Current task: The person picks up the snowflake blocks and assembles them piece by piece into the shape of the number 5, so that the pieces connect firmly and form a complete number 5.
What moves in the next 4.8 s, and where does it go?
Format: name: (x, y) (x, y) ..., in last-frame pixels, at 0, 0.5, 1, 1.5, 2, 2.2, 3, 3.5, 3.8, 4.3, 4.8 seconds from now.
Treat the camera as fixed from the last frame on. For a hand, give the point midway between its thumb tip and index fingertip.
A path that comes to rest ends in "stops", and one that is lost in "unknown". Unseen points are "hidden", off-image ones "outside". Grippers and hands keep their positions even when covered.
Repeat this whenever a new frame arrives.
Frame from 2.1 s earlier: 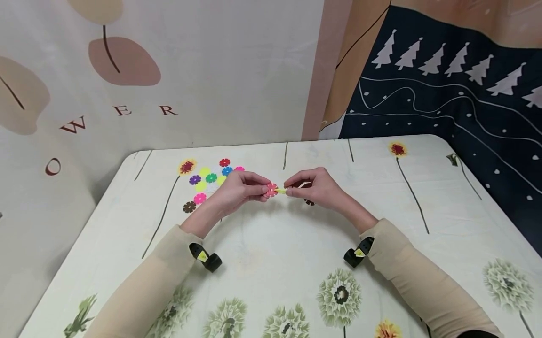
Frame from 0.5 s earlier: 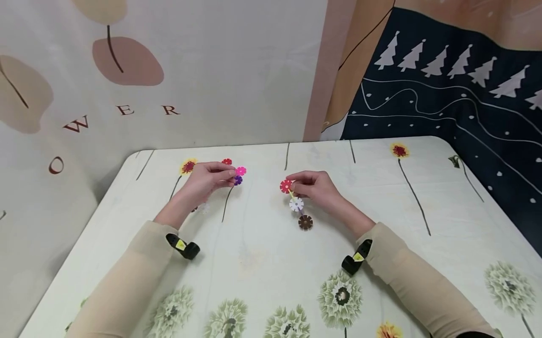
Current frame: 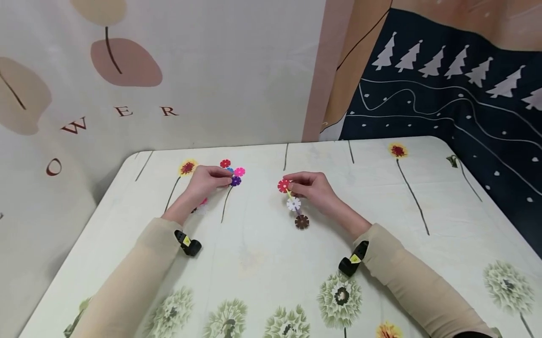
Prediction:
chain of linked snowflake blocks: (293, 202) (292, 200) (292, 200) (286, 200) (289, 199) (287, 200) (284, 200) (284, 200) (280, 199) (282, 200) (286, 206)
purple snowflake block: (236, 180) (237, 180) (240, 182) (264, 183) (272, 181) (274, 182) (275, 184) (274, 181) (272, 180) (272, 183) (275, 186)
left hand: (224, 177) (228, 180) (231, 179) (254, 181) (263, 181) (265, 182) (264, 185) (265, 183) (261, 181) (261, 185) (265, 187)

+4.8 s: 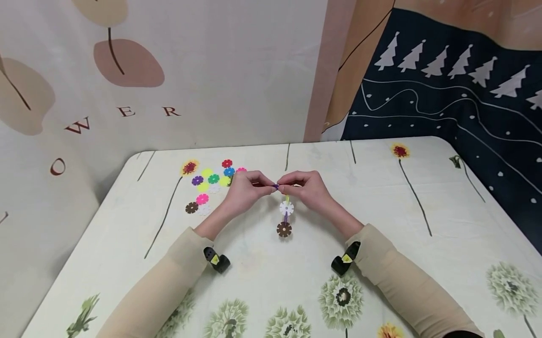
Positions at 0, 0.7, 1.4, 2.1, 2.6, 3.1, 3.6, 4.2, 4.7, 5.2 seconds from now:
chain of linked snowflake blocks: (287, 207) (292, 205) (290, 206) (291, 205) (290, 206) (289, 207) (290, 207) (293, 207) (296, 206) (299, 206)
yellow snowflake block: (224, 181) (225, 181) (225, 180) (224, 180) (237, 186) (260, 193) (268, 190) (272, 189) (274, 187) (278, 187)
left hand: (267, 188) (242, 182) (217, 180) (217, 181) (229, 183) (251, 190) (260, 187) (264, 185) (267, 184) (270, 184)

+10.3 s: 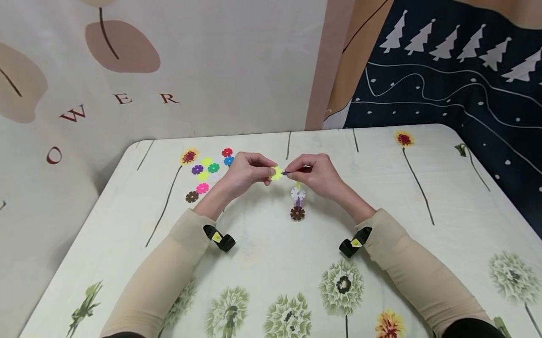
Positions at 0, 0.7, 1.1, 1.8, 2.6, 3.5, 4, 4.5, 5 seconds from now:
left hand: (269, 170) (270, 168) (270, 170) (267, 168) (266, 168) (263, 169) (263, 172) (248, 166) (214, 165)
right hand: (279, 174) (280, 171) (278, 174) (279, 174) (276, 172) (270, 174) (268, 176) (270, 177) (272, 177)

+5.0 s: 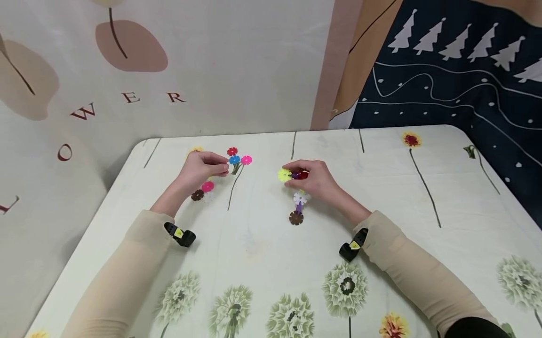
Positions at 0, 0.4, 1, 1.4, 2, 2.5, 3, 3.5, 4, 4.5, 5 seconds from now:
white snowflake block: hidden hidden (219, 175) (221, 178) (250, 177) (269, 180) stops
left hand: (220, 164) (211, 175) (213, 177) (214, 180) (240, 176) (257, 179) (261, 178) (263, 180) (264, 179) (262, 177) (254, 176)

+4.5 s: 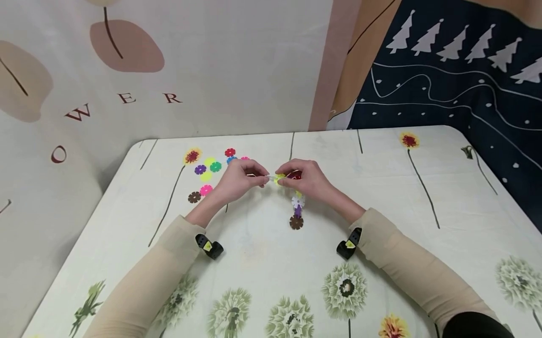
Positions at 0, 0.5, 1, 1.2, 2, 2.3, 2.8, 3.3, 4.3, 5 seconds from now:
yellow snowflake block: (279, 179) (280, 183) (284, 183) (286, 183) (286, 183) (287, 183) (286, 183) (288, 184) (285, 187) (286, 189)
yellow snowflake block: (206, 177) (206, 177) (206, 177) (206, 177) (207, 178) (208, 180) (208, 183) (226, 177) (265, 183) (269, 185)
left hand: (261, 178) (252, 177) (209, 167) (197, 172) (199, 178) (201, 180) (200, 184) (218, 176) (259, 180) (263, 181)

